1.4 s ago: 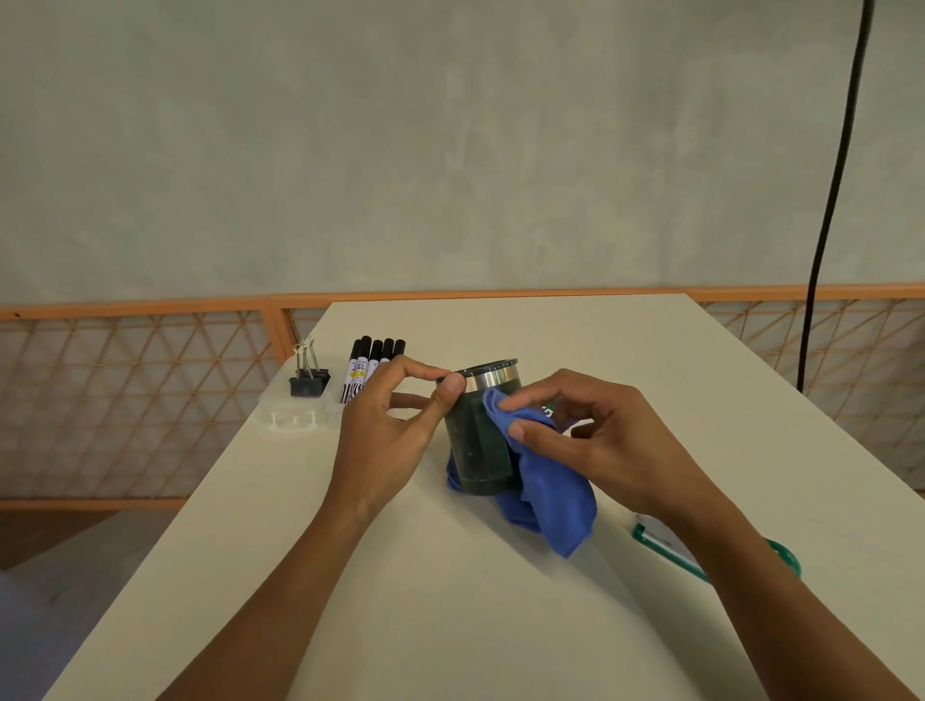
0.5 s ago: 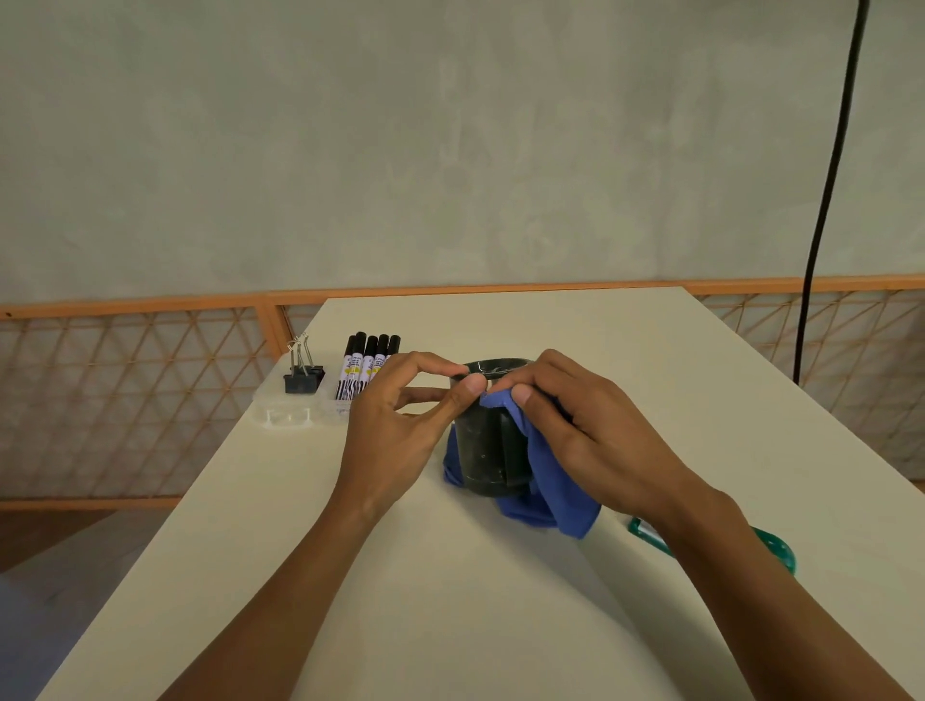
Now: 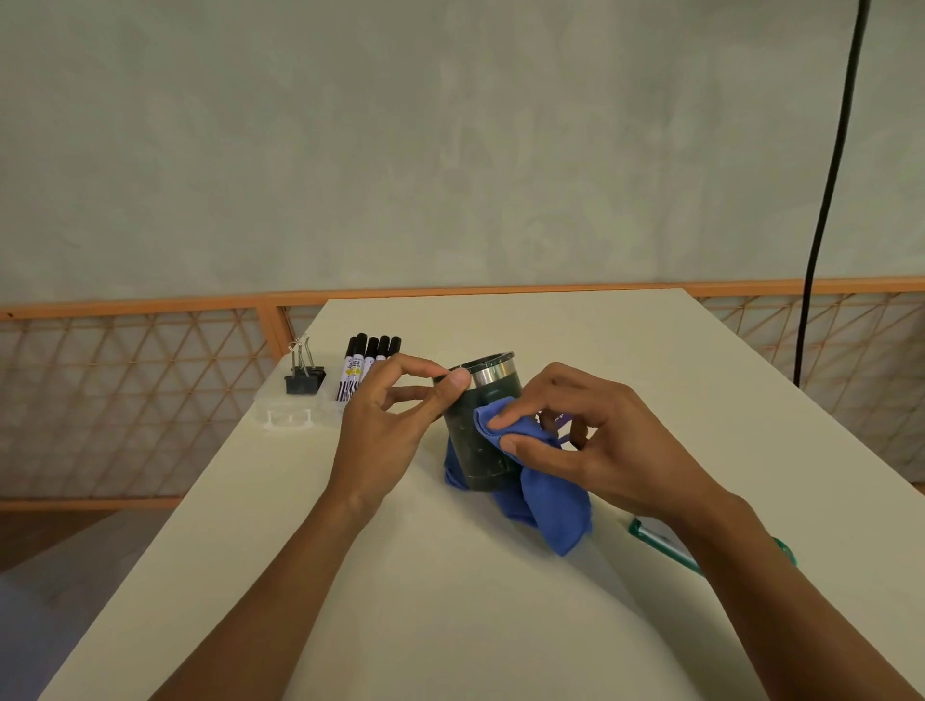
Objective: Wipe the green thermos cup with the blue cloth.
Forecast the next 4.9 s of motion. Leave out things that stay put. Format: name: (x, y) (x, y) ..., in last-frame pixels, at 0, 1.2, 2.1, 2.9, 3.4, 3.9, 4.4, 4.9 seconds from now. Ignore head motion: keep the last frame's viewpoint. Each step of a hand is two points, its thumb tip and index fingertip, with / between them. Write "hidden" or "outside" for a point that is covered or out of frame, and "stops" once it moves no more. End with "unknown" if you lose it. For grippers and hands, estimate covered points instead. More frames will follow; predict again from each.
green thermos cup: (484, 422) (461, 418) (453, 418) (447, 409) (458, 387) (458, 379) (457, 371) (450, 375)
blue cloth: (539, 487) (527, 471) (494, 468) (463, 448) (453, 432) (493, 467) (450, 437) (496, 463)
left hand: (454, 375)/(442, 372) (422, 375)/(420, 368) (411, 377)/(416, 368) (404, 374)/(411, 367) (397, 362)/(408, 368) (392, 356)/(420, 379) (385, 360)/(426, 379) (388, 358)/(425, 371)
right hand: (514, 441)/(499, 417) (516, 416)/(528, 395) (515, 418)/(504, 406) (480, 419)/(472, 378) (462, 424)/(457, 370) (519, 394)/(524, 341) (456, 435)/(453, 378) (515, 397)/(515, 345)

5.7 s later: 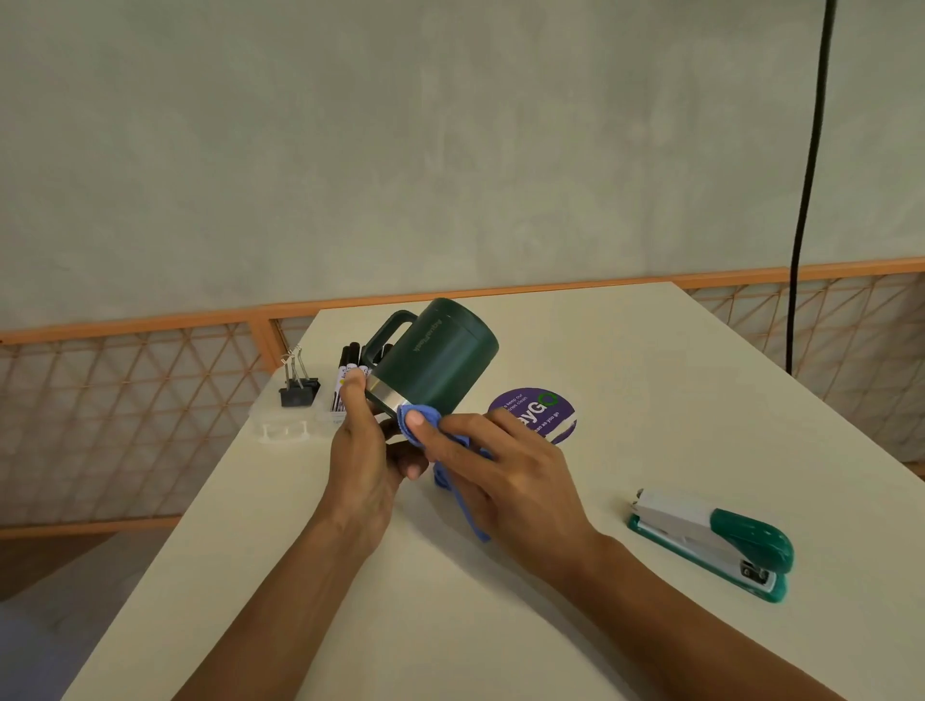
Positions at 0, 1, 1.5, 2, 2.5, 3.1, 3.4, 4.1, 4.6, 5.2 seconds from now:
green thermos cup: (434, 364) (450, 377) (462, 398) (455, 392) (442, 387) (450, 394) (445, 388) (460, 407) (444, 399) (448, 400)
blue cloth: (441, 460) (496, 468) (505, 473) (505, 469) (479, 466) (479, 465) (477, 463) (477, 474) (475, 468) (491, 463)
left hand: (359, 368)/(425, 407) (393, 372)/(401, 381) (428, 393)/(414, 373) (403, 383)/(397, 349) (417, 386)/(393, 350) (435, 397)/(406, 358) (416, 383)/(393, 354) (436, 389)/(424, 363) (420, 385)/(404, 353) (435, 415)/(416, 359)
right hand: (449, 458)/(430, 409) (521, 391)/(513, 349) (534, 371)/(520, 343) (539, 383)/(516, 346) (499, 403)/(494, 368) (504, 389)/(496, 363) (501, 396)/(497, 362) (486, 402)/(475, 377) (491, 413)/(479, 371) (501, 398)/(485, 358)

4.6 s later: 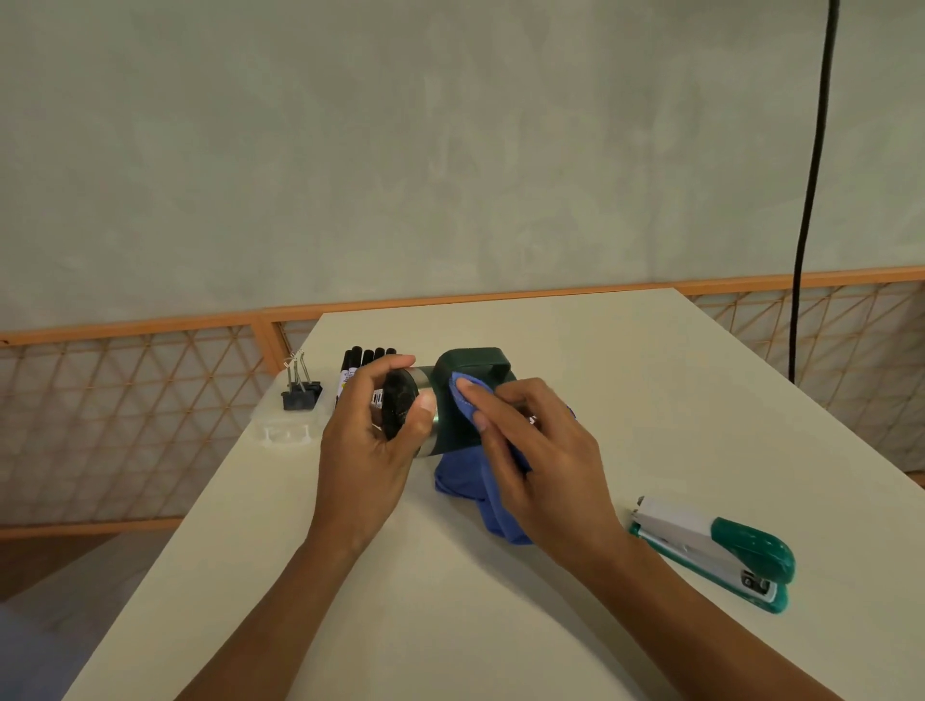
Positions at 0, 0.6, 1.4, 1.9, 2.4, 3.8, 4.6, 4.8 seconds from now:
green thermos cup: (445, 405) (449, 405) (450, 391) (457, 375) (422, 403) (425, 414) (444, 422) (427, 411)
blue cloth: (476, 474) (492, 469) (497, 478) (480, 485) (477, 485) (499, 488) stops
left hand: (421, 391)/(406, 359) (437, 421)/(418, 364) (406, 383)/(362, 332) (443, 397)/(430, 370) (394, 388)/(414, 376) (475, 458)/(432, 369) (489, 486)/(438, 377) (481, 461)/(420, 363)
right hand: (492, 420)/(481, 378) (503, 404)/(486, 364) (483, 426)/(503, 417) (463, 445)/(480, 435) (469, 426)/(464, 402) (495, 430)/(473, 403) (503, 414)/(490, 387) (497, 418)/(485, 391)

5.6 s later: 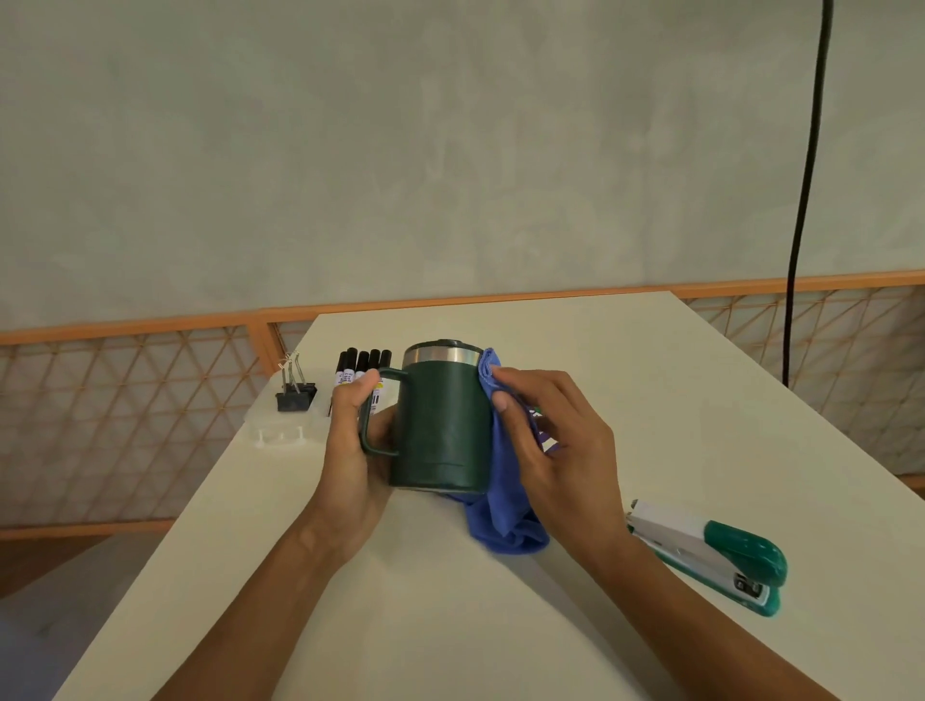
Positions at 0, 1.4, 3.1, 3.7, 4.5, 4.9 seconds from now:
green thermos cup: (441, 418) (409, 408) (416, 445) (414, 444) (425, 415) (435, 423)
blue cloth: (504, 484) (417, 454) (486, 470) (497, 486) (486, 487) (472, 495)
left hand: (372, 378)/(433, 390) (353, 359)/(399, 369) (377, 411)/(403, 420) (350, 385)/(373, 401) (382, 393)/(386, 411) (397, 393)/(392, 420)
right hand: (507, 401)/(500, 374) (444, 478)/(405, 456) (482, 401)/(472, 358) (509, 412)/(470, 402) (502, 411)/(479, 383) (476, 448)/(448, 414)

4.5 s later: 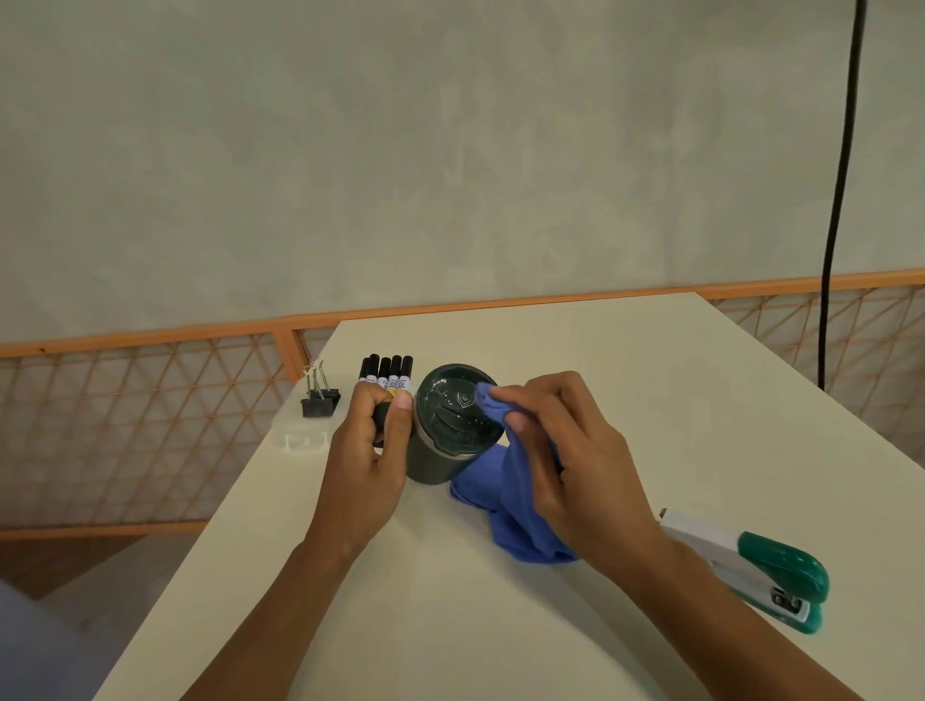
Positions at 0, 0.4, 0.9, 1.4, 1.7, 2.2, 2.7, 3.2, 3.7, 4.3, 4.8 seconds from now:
green thermos cup: (448, 422) (458, 430) (462, 438) (456, 431) (466, 434) (447, 430) (446, 435) (452, 434) (450, 425) (452, 427) (449, 419)
blue cloth: (510, 494) (496, 503) (508, 511) (488, 496) (505, 508) (492, 498) (490, 500) (493, 500) (482, 492) (479, 491) (470, 482)
left hand: (405, 400)/(409, 417) (420, 400)/(415, 427) (433, 410)/(424, 439) (424, 404)/(416, 431) (436, 410)/(421, 436) (409, 399)/(405, 428) (408, 394)/(403, 427) (413, 398)/(415, 424) (409, 394)/(411, 422) stops
right hand: (525, 418)/(501, 390) (499, 455)/(471, 420) (501, 444)/(497, 402) (484, 442)/(478, 406) (477, 478)/(503, 412) (501, 463)/(462, 448) (495, 434)/(479, 415) (502, 430)/(485, 417) (491, 441)/(478, 421) (484, 440)/(466, 430) (474, 439)/(456, 427)

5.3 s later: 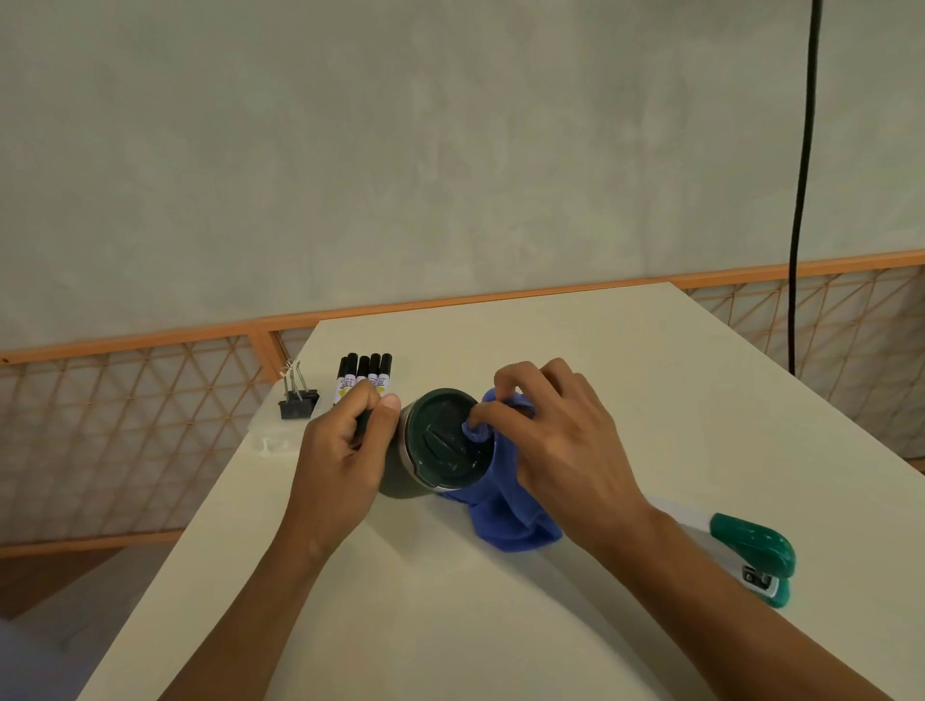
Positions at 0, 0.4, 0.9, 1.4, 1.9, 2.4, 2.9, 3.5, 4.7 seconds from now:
blue cloth: (503, 499) (469, 492) (501, 501) (489, 499) (485, 495) (479, 498) (484, 503) (487, 503) (494, 503)
right hand: (519, 422)/(484, 416) (496, 458)/(451, 457) (512, 437)/(476, 448) (487, 417)/(461, 412) (491, 418)/(462, 410) (470, 437)/(452, 439) (475, 420)/(469, 403) (480, 416)/(475, 402) (479, 412)/(483, 409)

